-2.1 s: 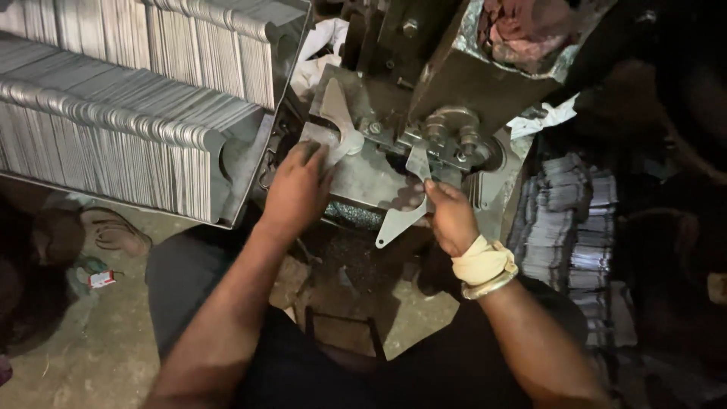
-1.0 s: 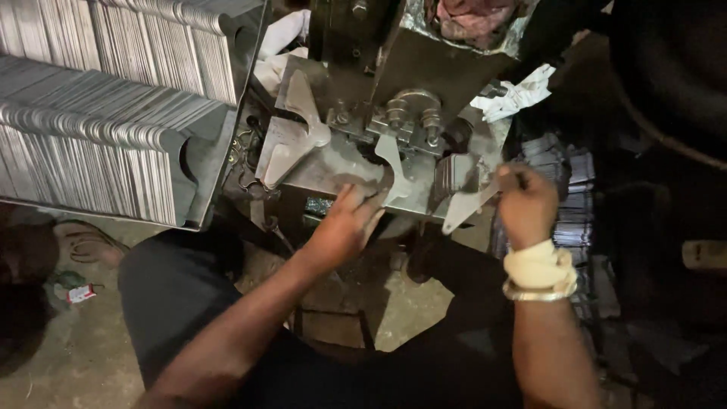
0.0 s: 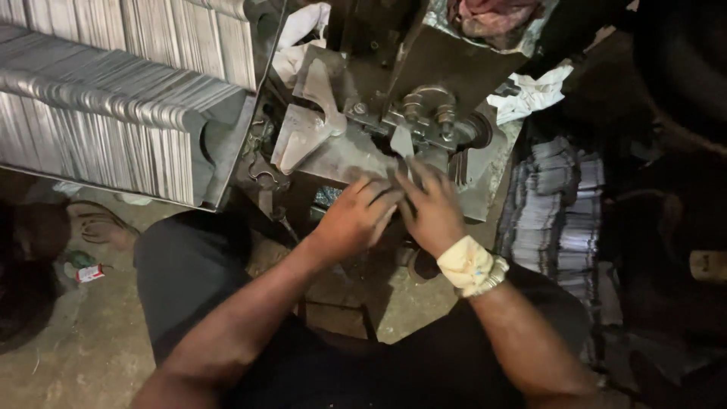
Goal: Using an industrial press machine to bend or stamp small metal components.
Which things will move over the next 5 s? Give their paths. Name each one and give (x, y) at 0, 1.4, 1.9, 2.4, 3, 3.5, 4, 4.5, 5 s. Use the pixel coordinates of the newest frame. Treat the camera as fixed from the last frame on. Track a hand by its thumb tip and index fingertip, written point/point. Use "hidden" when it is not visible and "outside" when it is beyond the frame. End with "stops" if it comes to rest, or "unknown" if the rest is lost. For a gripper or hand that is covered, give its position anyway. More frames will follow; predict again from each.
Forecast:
flat curved metal plate: (406, 173) (424, 187) (491, 140) (501, 138) (501, 138) (501, 138) (501, 138) hidden hidden
flat curved metal plate: (333, 122) (402, 175) (406, 177) (408, 177) (417, 199) (413, 184) (422, 186) (509, 147) (502, 138)
flat curved metal plate: hidden (331, 120) (331, 120) (331, 120) (331, 120) (331, 120) (408, 183) (423, 178) (411, 172)
left hand: (391, 214)/(398, 190) (372, 207)/(382, 183) (386, 212)/(393, 182) (384, 214)/(396, 184) (331, 164)/(321, 129) (314, 156)/(321, 132) (373, 216)/(377, 201) (389, 216)/(406, 185) (384, 213)/(397, 182)
right hand: (404, 205)/(401, 174) (438, 173)/(432, 173) (505, 128)/(508, 124) (433, 185)/(431, 162) (413, 186)/(405, 189) (417, 162)/(405, 168) (435, 176)/(432, 184) (522, 134)/(523, 131) (448, 170)/(448, 154)

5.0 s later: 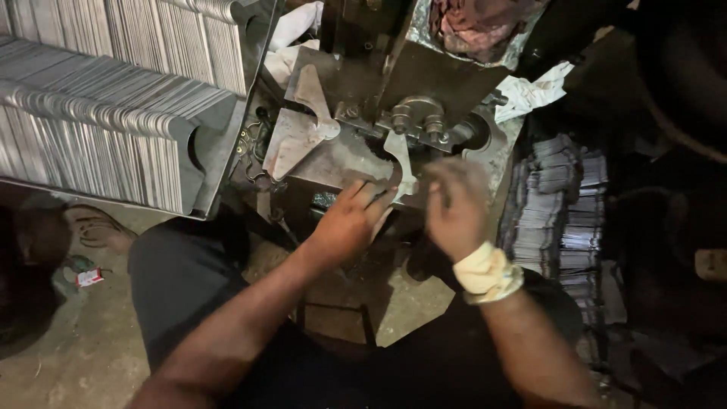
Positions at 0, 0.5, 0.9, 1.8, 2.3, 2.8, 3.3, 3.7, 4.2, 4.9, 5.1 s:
flat curved metal plate: (407, 180) (407, 212) (412, 191) (469, 191) (483, 146) (496, 149) (496, 149) (496, 149) (496, 149) hidden hidden
flat curved metal plate: (326, 126) (326, 126) (326, 126) (402, 183) (402, 181) (404, 181) (415, 199) (411, 194) (412, 195) (484, 149) (491, 147)
flat curved metal plate: hidden hidden hidden (324, 128) (324, 128) (324, 128) (324, 128) (324, 128) (398, 197) (403, 189) (403, 187)
left hand: (379, 221)/(392, 190) (361, 206)/(352, 176) (312, 164)/(315, 141) (372, 216)/(387, 188) (377, 219)/(387, 188) (385, 222)/(392, 194) (320, 163)/(318, 136) (305, 166)/(311, 137) (369, 230)/(379, 209) (378, 224)/(390, 194) (380, 222)/(390, 193)
right hand: (444, 178)/(444, 162) (409, 213)/(403, 201) (417, 170)/(408, 178) (473, 185)/(472, 182) (490, 130)/(497, 125) (401, 210)/(399, 176) (411, 187)/(402, 192) (413, 169)/(403, 176) (419, 185)/(416, 190) (494, 138)/(498, 131) (479, 158)/(489, 148)

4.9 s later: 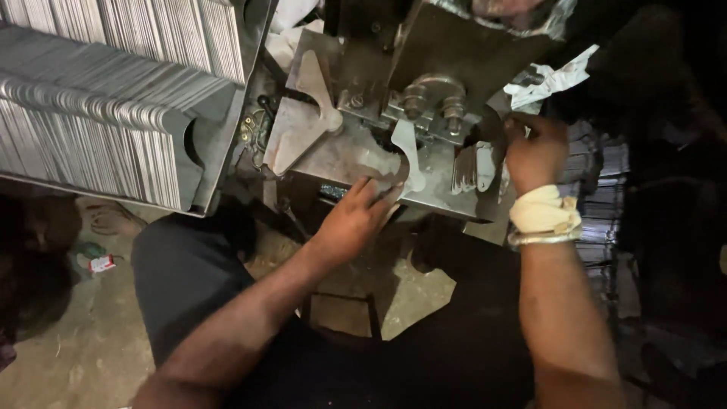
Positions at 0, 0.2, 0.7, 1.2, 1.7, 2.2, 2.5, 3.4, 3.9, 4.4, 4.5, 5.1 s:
flat curved metal plate: (415, 177) (415, 175) (410, 176) (416, 179) (415, 173) (512, 170) (512, 138) (516, 141) (516, 141) (516, 141) (516, 141) hidden
flat curved metal plate: (328, 117) (328, 117) (328, 117) (328, 117) (344, 116) (415, 170) (416, 170) (404, 215) (422, 183) (416, 181) (418, 173) (509, 134)
flat curved metal plate: hidden hidden hidden hidden hidden (338, 116) (338, 116) (338, 116) (338, 116) (361, 139) (391, 169) (413, 170)
left hand: (388, 213)/(401, 183) (390, 211)/(401, 181) (392, 214)/(398, 187) (312, 147)/(307, 122) (324, 155)/(329, 127) (386, 211)/(402, 181) (388, 207)/(403, 177) (381, 211)/(379, 171) (321, 155)/(322, 131) (342, 174)/(349, 148) (357, 196)/(370, 174) (389, 202)/(399, 177)
right hand: (509, 125)/(513, 118) (494, 146)/(505, 135) (414, 203)/(407, 174) (421, 156)/(406, 162) (420, 153)/(405, 158) (514, 163)/(510, 163) (522, 124)/(521, 124) (418, 215)/(412, 195) (424, 160)/(410, 167) (424, 162)/(415, 169) (429, 166)/(425, 173) (520, 123)/(519, 121)

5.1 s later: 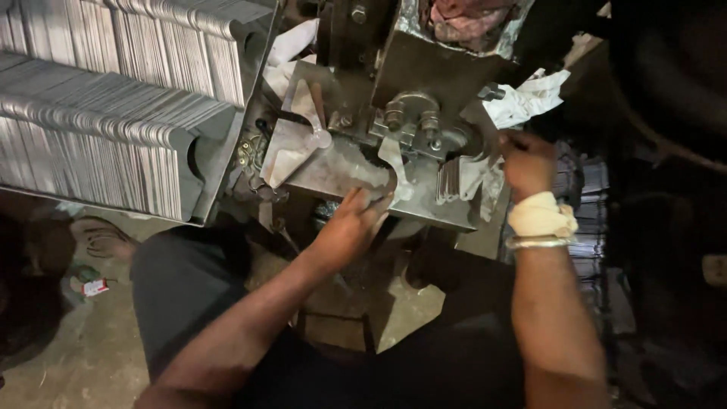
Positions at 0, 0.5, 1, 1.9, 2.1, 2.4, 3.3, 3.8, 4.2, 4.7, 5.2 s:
flat curved metal plate: (402, 185) (401, 185) (395, 215) (405, 194) (410, 197) (458, 202) (493, 156) (490, 148) stops
flat curved metal plate: (319, 136) (319, 136) (319, 136) (319, 136) (316, 122) (318, 126) (401, 185) (401, 186) (395, 186) (407, 201) (400, 195)
left hand: (380, 218)/(389, 193) (380, 220)/(392, 194) (351, 208)/(348, 183) (307, 165)/(309, 146) (303, 155)/(304, 136) (305, 157)/(306, 139) (378, 219)/(389, 194) (372, 222)/(391, 195) (384, 222)/(390, 191) (309, 165)/(300, 139) (306, 167)/(308, 142)
right hand: (501, 137)/(500, 135) (434, 183)/(434, 168) (398, 218)/(396, 209) (409, 175)/(399, 179) (418, 186)/(412, 187) (465, 196)/(459, 195) (503, 138)/(503, 135) (472, 163)/(478, 157) (399, 210)/(392, 176) (409, 183)/(395, 188) (406, 175)/(394, 181)

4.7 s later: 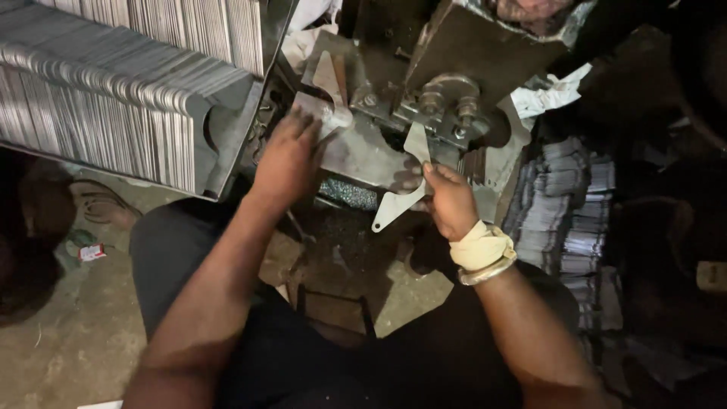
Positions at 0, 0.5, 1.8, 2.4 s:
flat curved metal plate: (424, 185) (417, 179) (523, 131) (523, 131)
flat curved metal plate: (340, 114) (340, 107) (423, 166) (419, 193)
left hand: (325, 145)/(318, 118) (323, 145)/(326, 120) (397, 203)/(408, 178) (382, 206)/(388, 160)
right hand: (425, 170)/(410, 174) (422, 161)/(409, 167) (502, 146)/(509, 141) (421, 206)/(419, 192)

